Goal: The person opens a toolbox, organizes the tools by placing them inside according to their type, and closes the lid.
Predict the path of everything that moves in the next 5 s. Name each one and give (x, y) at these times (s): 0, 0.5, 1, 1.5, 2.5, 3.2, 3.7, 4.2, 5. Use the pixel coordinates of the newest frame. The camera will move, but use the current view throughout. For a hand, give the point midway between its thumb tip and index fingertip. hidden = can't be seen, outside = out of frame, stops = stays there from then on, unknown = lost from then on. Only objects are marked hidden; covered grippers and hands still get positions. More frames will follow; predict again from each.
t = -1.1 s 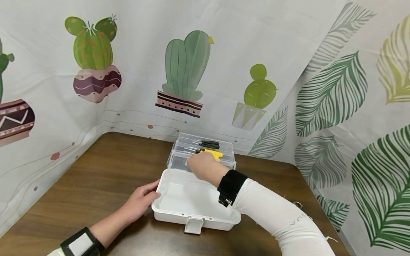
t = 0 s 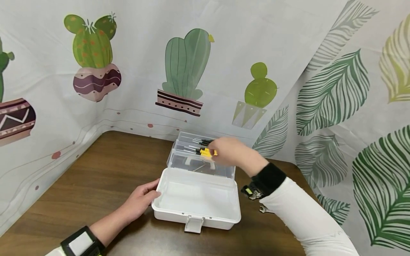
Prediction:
right hand: (211, 158) (254, 166) (269, 187) (270, 192) (272, 194) (271, 192) (272, 192) (272, 192) (272, 188)

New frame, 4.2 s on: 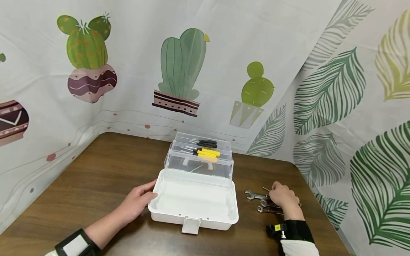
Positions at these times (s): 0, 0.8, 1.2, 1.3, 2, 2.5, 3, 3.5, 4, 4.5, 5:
gold hex key: (267, 190) (272, 184) (274, 180) (275, 179) (275, 169) (275, 164) (256, 148) (217, 151) (196, 169) (193, 173) (192, 173)
right hand: (270, 192) (271, 188) (272, 184) (273, 183) (273, 174) (271, 168) (252, 151) (214, 152) (198, 171) stops

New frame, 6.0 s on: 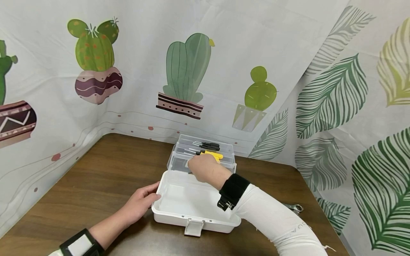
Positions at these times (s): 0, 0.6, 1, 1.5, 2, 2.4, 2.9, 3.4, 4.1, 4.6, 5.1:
silver hex key: (273, 198) (273, 198) (273, 198) (273, 198) (273, 198) (273, 198) (270, 197) (269, 196) (269, 196) (271, 191) (273, 183)
right hand: (195, 171) (194, 169) (202, 168) (246, 173) (269, 192) (267, 196) (268, 197) (267, 195) (267, 194) (269, 191) (270, 184)

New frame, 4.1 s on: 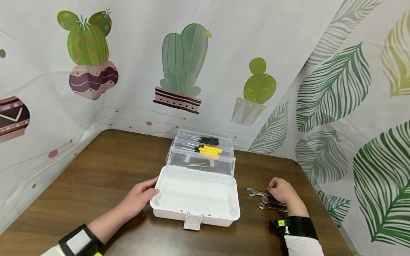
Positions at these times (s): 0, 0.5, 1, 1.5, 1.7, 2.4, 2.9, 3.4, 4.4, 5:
silver hex key: (268, 191) (270, 186) (272, 178) (269, 170) (266, 168) (237, 152) (213, 145) (197, 156) (192, 172) hidden
right hand: (267, 189) (268, 186) (269, 179) (266, 171) (263, 170) (236, 152) (212, 145) (195, 156) (193, 172) (192, 172)

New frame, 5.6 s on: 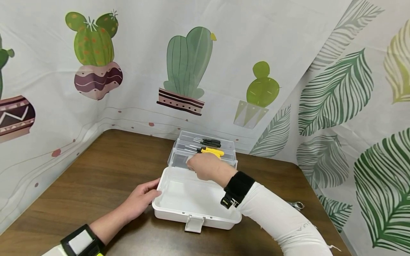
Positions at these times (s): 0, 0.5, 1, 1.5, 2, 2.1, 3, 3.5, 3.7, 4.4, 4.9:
right hand: (194, 172) (195, 170) (213, 171) (253, 176) (268, 193) (269, 195) stops

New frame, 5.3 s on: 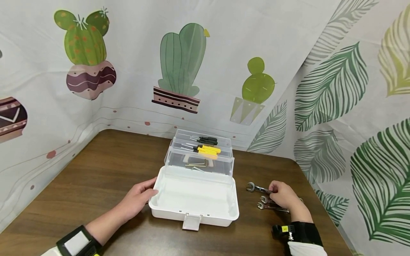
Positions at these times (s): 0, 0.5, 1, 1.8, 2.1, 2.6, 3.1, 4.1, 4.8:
large silver combination wrench: (270, 192) (270, 192) (271, 191) (270, 181) (268, 179) (260, 170) (237, 158) (196, 166) (188, 184)
right hand: (269, 194) (269, 197) (269, 195) (268, 185) (265, 183) (258, 175) (237, 161) (198, 166) (191, 184)

